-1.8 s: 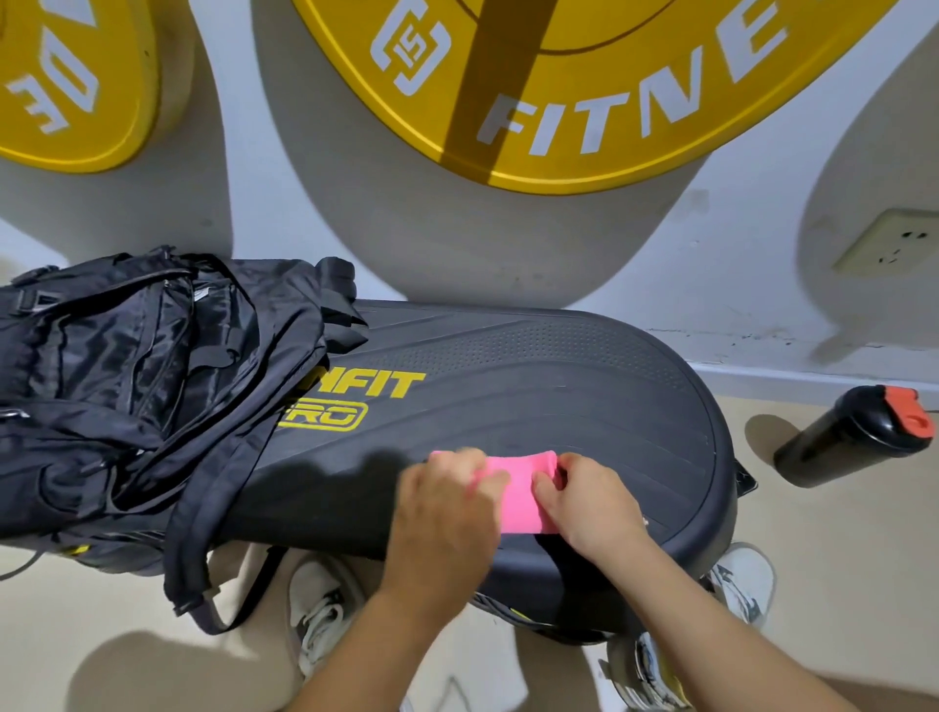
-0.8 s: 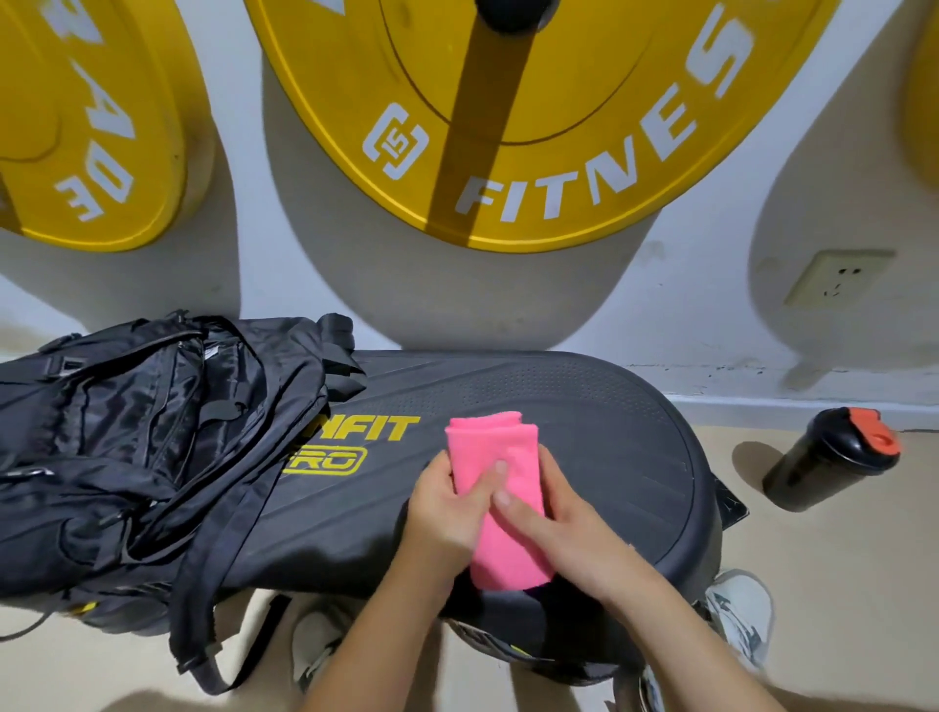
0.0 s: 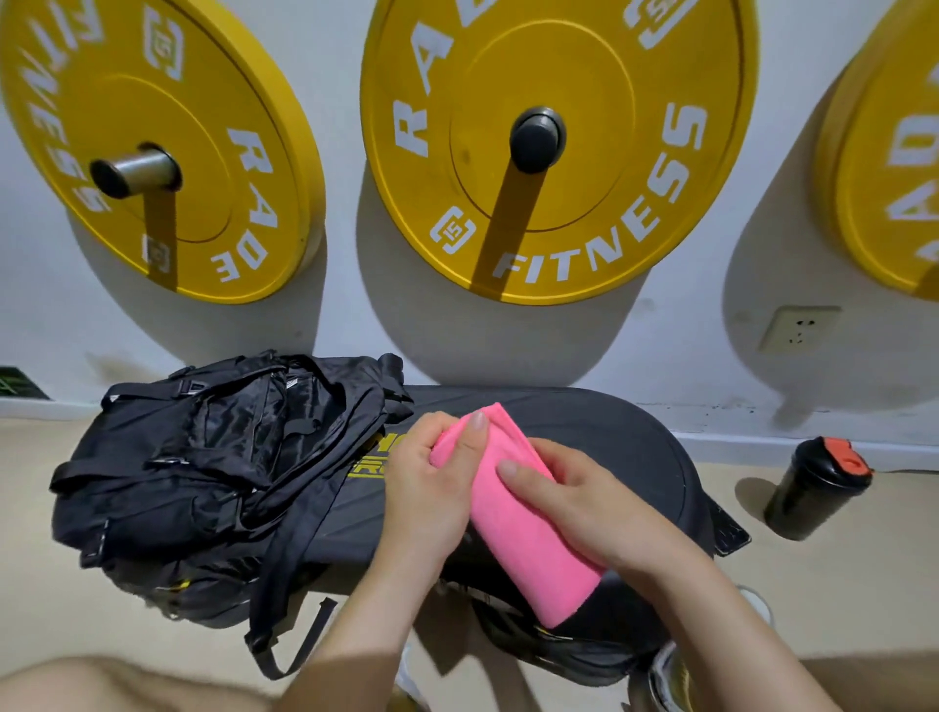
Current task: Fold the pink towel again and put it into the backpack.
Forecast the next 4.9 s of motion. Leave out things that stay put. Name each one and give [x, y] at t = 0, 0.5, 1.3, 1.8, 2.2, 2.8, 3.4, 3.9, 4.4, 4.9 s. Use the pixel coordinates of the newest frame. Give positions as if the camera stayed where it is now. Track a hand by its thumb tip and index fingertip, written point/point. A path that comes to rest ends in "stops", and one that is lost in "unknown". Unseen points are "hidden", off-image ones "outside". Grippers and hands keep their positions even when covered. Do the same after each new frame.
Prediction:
pink towel: [516, 514] [368, 555] [320, 405] [444, 376] [603, 427] [482, 412] [461, 434] [480, 431] hidden hidden
black backpack: [220, 462] [220, 462] [252, 449] [344, 453] [480, 473] [491, 491] [497, 486] [478, 478] [468, 474] [453, 487]
left hand: [479, 414]/[471, 456] [364, 425]/[353, 440] [277, 454]/[250, 429] [321, 361]/[323, 351] [439, 407]/[445, 421] [363, 421]/[403, 386] [406, 388]/[411, 337] [441, 399]/[406, 370] [478, 399]/[488, 366] [468, 424]/[473, 415]
right hand: [493, 466]/[488, 458] [362, 498]/[362, 462] [328, 397]/[351, 399] [446, 361]/[472, 378] [600, 410]/[622, 415] [500, 410]/[491, 404] [466, 445]/[472, 433] [590, 444]/[635, 405] [526, 356]/[511, 368] [548, 428]/[528, 377]

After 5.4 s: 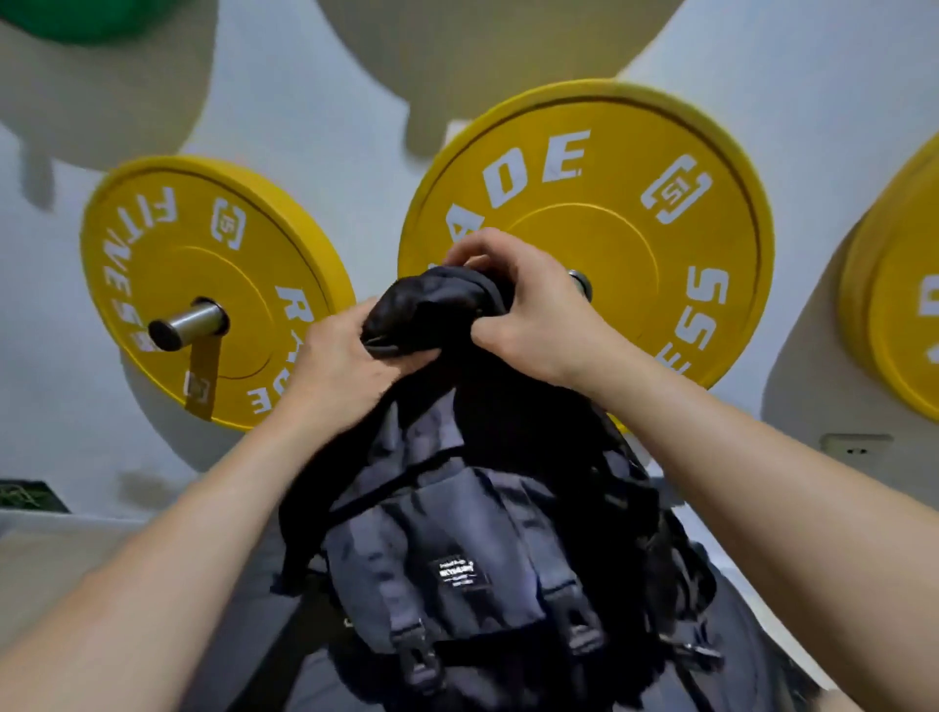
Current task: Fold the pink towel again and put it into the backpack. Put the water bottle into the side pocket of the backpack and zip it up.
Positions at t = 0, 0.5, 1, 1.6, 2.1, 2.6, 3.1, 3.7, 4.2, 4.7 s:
black backpack: [469, 514] [457, 504] [455, 509] [481, 529] [530, 517] [443, 501] [443, 501] [443, 501] [443, 501] [565, 528]
black water bottle with orange cap: [905, 634] [905, 634] [905, 634] [905, 634] [905, 634] [905, 634] [905, 634] outside outside [702, 380]
left hand: [443, 351]/[424, 310] [465, 296]/[423, 332] [402, 354]/[408, 372] [357, 436]/[352, 431] [428, 413]/[417, 363] [793, 538]/[822, 542] outside outside outside [587, 479]/[614, 456]
right hand: [477, 326]/[445, 258] [548, 399]/[540, 393] [566, 509]/[593, 471] [552, 470]/[536, 413] [616, 470]/[629, 422] [922, 532]/[889, 515] outside outside outside [685, 443]/[701, 333]

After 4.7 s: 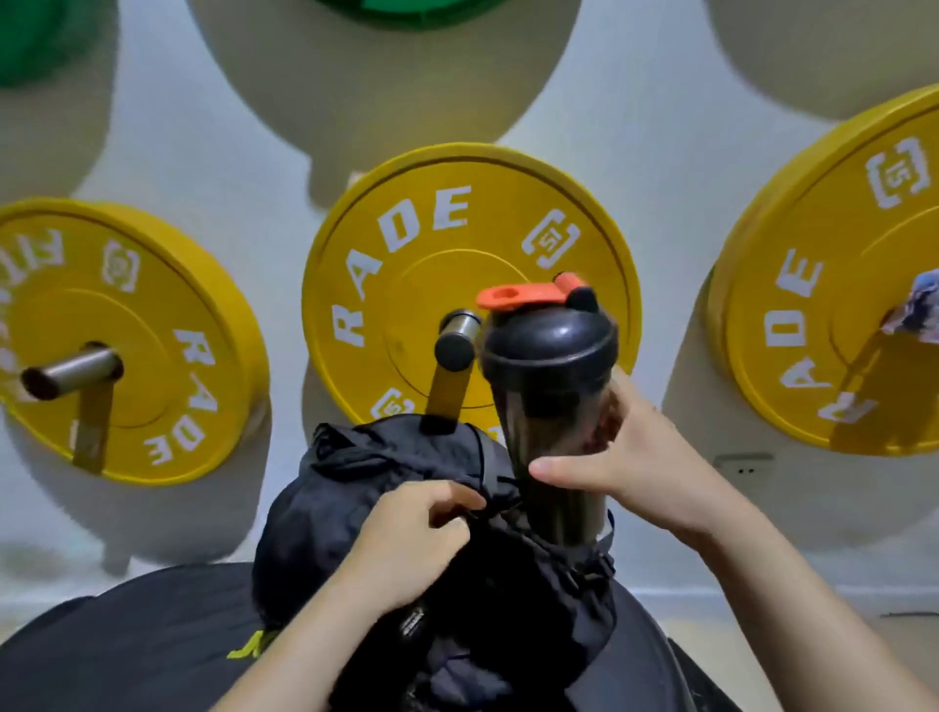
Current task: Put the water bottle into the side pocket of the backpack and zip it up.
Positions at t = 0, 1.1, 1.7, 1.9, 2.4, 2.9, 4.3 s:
black backpack: [433, 565] [401, 552] [387, 554] [388, 551] [406, 550] [450, 577] [454, 606]
black water bottle with orange cap: [552, 411] [536, 553] [587, 574] [565, 599] [553, 528] [478, 469] [543, 496]
left hand: [464, 513]/[489, 489] [439, 512]/[477, 501] [502, 522]/[521, 499] [451, 537]/[478, 524] [515, 484]/[508, 425] [459, 450]/[433, 388] [413, 552]/[454, 497]
right hand: [528, 471]/[548, 368] [587, 556]/[518, 499] [634, 590]/[560, 535] [625, 620]/[547, 544] [551, 549]/[530, 515] [602, 542]/[579, 542] [519, 539]/[544, 478]

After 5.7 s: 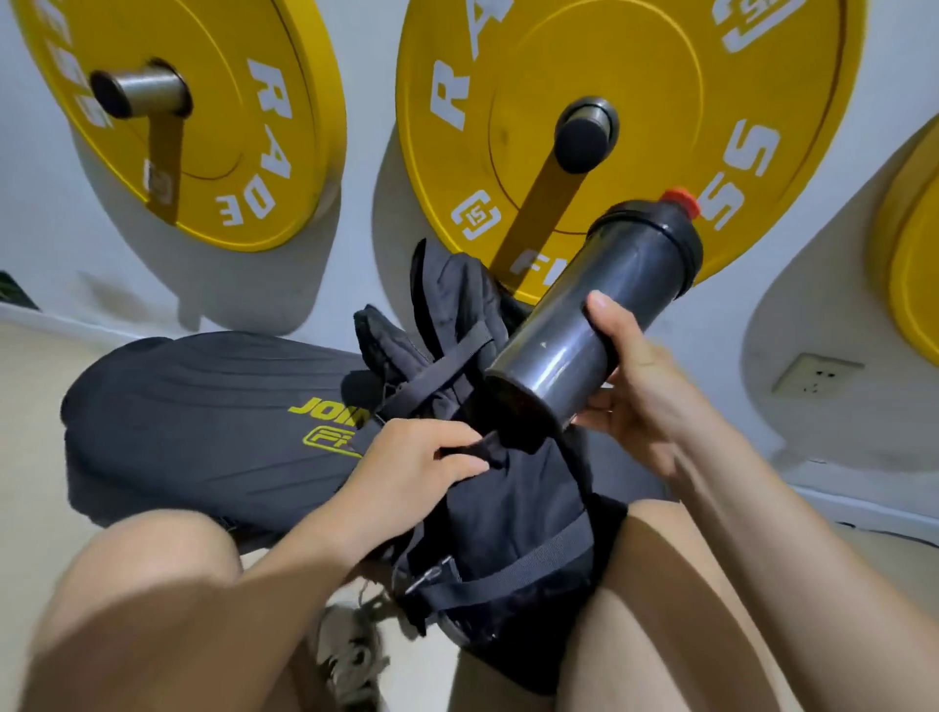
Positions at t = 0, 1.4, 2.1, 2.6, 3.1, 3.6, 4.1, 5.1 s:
black backpack: [491, 477] [504, 497] [494, 492] [503, 495] [499, 492] [516, 481] [520, 476] [534, 475]
black water bottle with orange cap: [594, 316] [519, 348] [503, 364] [494, 386] [493, 394] [518, 382] [549, 410] [617, 431]
left hand: [485, 459]/[493, 449] [523, 453]/[503, 450] [548, 419]/[471, 376] [522, 448]/[477, 379] [546, 460]/[479, 397] [537, 373]/[516, 366] [590, 406]/[524, 395] [537, 417]/[520, 407]
right hand: [589, 303]/[559, 316] [489, 375]/[555, 351] [513, 416]/[531, 422] [565, 487]/[551, 451] [565, 450]/[563, 451] [581, 429]/[578, 433] [577, 421]/[582, 343] [622, 442]/[593, 357]

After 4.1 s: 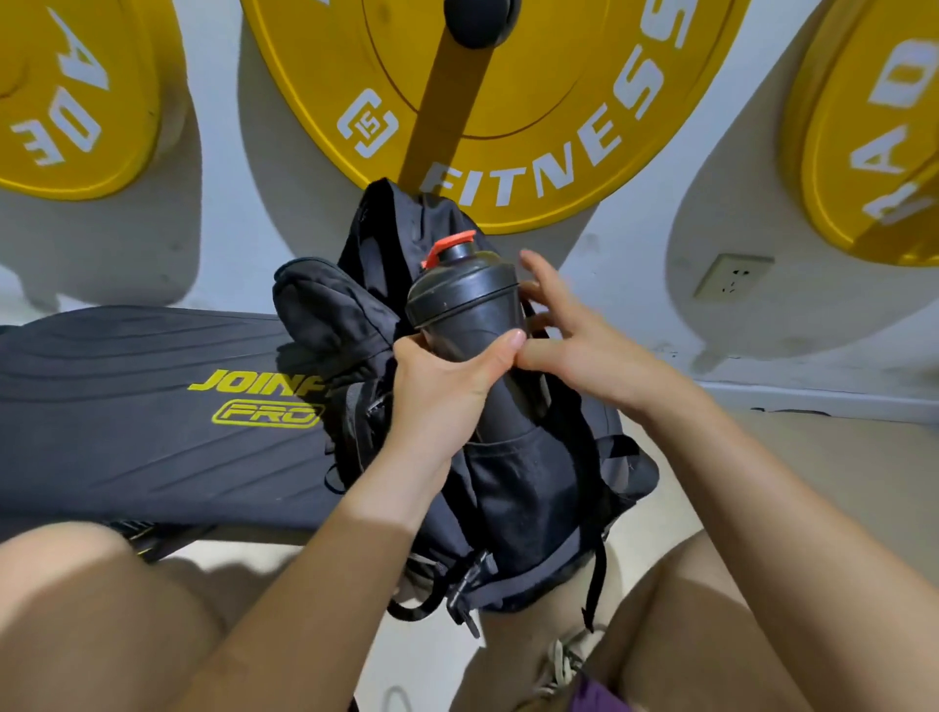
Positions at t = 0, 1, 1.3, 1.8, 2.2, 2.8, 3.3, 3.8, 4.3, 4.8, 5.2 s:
black backpack: [455, 418] [468, 414] [483, 410] [486, 406] [487, 402] [485, 404] [485, 401] [473, 392] [469, 400] [477, 407] [473, 408]
black water bottle with orange cap: [477, 341] [552, 352] [562, 358] [588, 369] [562, 342] [571, 375] [568, 375] [532, 370] [532, 370] [501, 402] [505, 390]
left hand: [520, 330]/[449, 329] [466, 351]/[446, 343] [496, 345]/[481, 347] [507, 308]/[469, 331] [497, 314]/[470, 336] [484, 311]/[458, 329] [482, 291]/[463, 313] [454, 278]/[437, 298] [422, 292]/[424, 300] [521, 503]/[494, 345] [516, 460]/[480, 333]
right hand: [509, 349]/[506, 261] [558, 363]/[518, 274] [473, 320]/[503, 209] [546, 352]/[537, 247] [495, 341]/[544, 287] [533, 357]/[539, 303] [520, 374]/[537, 307] [548, 383]/[576, 288] [549, 420]/[550, 424] [513, 493]/[534, 400] [490, 468]/[557, 415]

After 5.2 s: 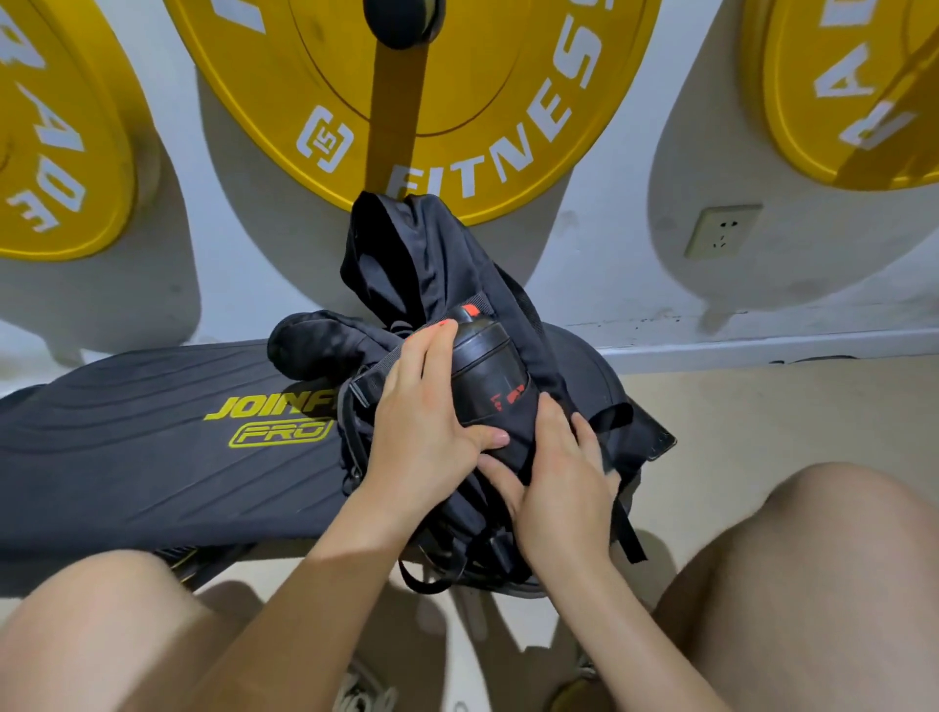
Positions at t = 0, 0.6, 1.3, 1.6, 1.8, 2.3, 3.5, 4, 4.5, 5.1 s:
black backpack: [455, 396] [471, 397] [469, 400] [463, 390] [435, 373] [260, 264] [382, 326] [389, 331] [371, 333] [375, 332]
black water bottle with orange cap: [484, 374] [503, 362] [519, 365] [527, 376] [529, 378] [529, 378] hidden hidden hidden hidden
left hand: [505, 441]/[452, 323] [552, 423]/[481, 307] [431, 373]/[488, 295] [293, 330]/[334, 324] [312, 258]/[345, 256] outside [199, 328]/[192, 296] [243, 321]/[247, 325] [191, 315]/[186, 306] [246, 297]/[218, 342]
right hand: [481, 453]/[543, 392] [569, 468]/[601, 473] [493, 410]/[500, 311] [468, 346]/[497, 265] [420, 249]/[484, 193] outside [298, 213]/[305, 208] [339, 286]/[292, 246] [297, 292]/[317, 304] [264, 395]/[278, 404]

